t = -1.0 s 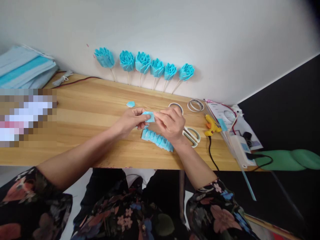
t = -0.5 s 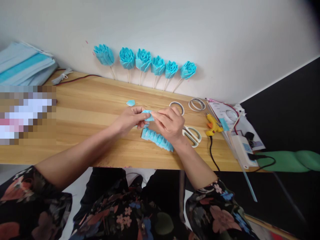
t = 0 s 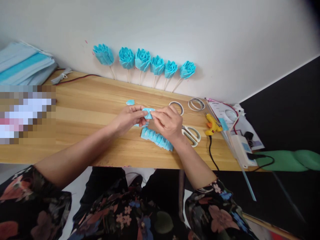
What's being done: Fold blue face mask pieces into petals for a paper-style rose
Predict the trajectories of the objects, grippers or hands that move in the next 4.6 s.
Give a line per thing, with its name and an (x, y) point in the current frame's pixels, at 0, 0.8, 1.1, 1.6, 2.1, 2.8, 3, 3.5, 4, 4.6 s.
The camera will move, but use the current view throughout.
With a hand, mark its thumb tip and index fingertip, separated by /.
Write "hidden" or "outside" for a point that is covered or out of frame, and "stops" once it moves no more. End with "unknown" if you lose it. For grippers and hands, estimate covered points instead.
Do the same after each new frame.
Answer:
folded blue mask petal: (148, 113) (150, 115) (152, 112) (151, 111) (151, 111) (151, 111) (150, 110) (151, 110) stops
right hand: (155, 116)/(149, 115) (153, 114)/(152, 103) (156, 111)/(155, 101) (154, 111)/(151, 103) (153, 113)/(150, 105) (150, 116)/(148, 108) (151, 116)/(148, 107) (150, 117)/(150, 102) (153, 115)/(153, 101) (153, 114)/(152, 102)

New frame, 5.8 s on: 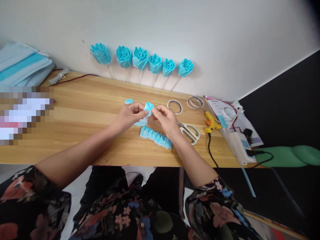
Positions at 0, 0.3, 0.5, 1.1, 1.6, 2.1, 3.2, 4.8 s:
folded blue mask petal: (149, 109) (150, 110) (150, 110) (151, 110) (153, 113) (148, 106) (146, 108) (151, 109)
left hand: (150, 113)/(145, 114) (151, 114)/(144, 116) (151, 113)/(144, 115) (150, 115)/(144, 118) (153, 120)/(145, 122) (150, 113)/(142, 117) (148, 111)/(142, 115) (153, 116)/(146, 118)
right hand: (152, 109)/(152, 113) (154, 108)/(154, 116) (156, 106)/(153, 114) (154, 108)/(154, 114) (150, 111)/(152, 114) (155, 108)/(152, 115) (151, 114)/(149, 114) (151, 111)/(150, 102)

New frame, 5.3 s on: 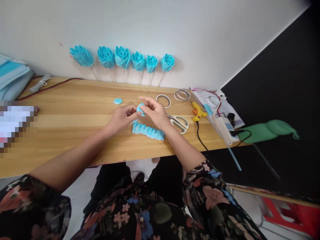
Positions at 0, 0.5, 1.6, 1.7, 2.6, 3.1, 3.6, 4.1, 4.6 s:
right hand: (139, 106)/(138, 99) (169, 110)/(167, 110) (156, 109)/(152, 109) (154, 109)/(149, 108) (149, 112)/(144, 112) (151, 110)/(146, 110) (147, 112)/(142, 112) (148, 104)/(143, 98) (139, 105)/(136, 96)

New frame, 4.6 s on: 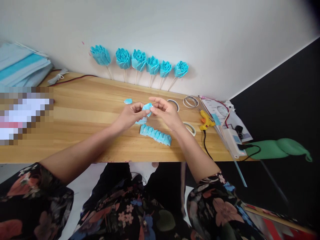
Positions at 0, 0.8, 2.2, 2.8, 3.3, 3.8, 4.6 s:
left hand: (152, 112)/(145, 114) (148, 111)/(144, 115) (147, 108)/(142, 112) (150, 110)/(144, 114) (146, 106)/(140, 111) (149, 109)/(141, 113) (149, 107)/(140, 113)
right hand: (150, 107)/(148, 99) (149, 104)/(145, 100) (150, 103)/(150, 109) (151, 101)/(151, 110) (151, 102)/(149, 109) (151, 104)/(150, 111) (145, 111)/(150, 116)

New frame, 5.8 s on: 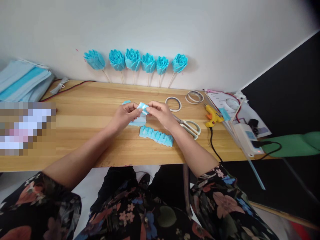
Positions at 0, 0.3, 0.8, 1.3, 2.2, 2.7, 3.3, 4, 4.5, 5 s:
right hand: (146, 108)/(146, 111) (146, 105)/(145, 109) (145, 106)/(146, 111) (144, 109)/(146, 114) (145, 106)/(147, 111) (145, 107)/(146, 113) (147, 102)/(148, 111) (142, 111)/(147, 115) stops

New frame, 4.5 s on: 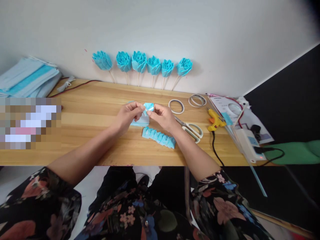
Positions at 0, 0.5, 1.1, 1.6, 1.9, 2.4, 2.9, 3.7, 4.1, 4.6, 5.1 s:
left hand: (147, 107)/(142, 112) (147, 110)/(143, 114) (147, 104)/(142, 115) (150, 116)/(143, 119) (146, 111)/(141, 114) (149, 112)/(142, 115) (142, 101)/(136, 104) (146, 112)/(145, 112) (144, 113)/(144, 115) (139, 104)/(138, 107) (110, 107)/(110, 108)
right hand: (146, 112)/(153, 117) (146, 114)/(149, 117) (150, 107)/(151, 111) (147, 111)/(150, 115) (156, 101)/(151, 109) (147, 111)/(151, 116) (150, 106)/(151, 112) (148, 111)/(150, 114) (149, 111)/(150, 115) (154, 105)/(155, 110) (152, 106)/(153, 110)

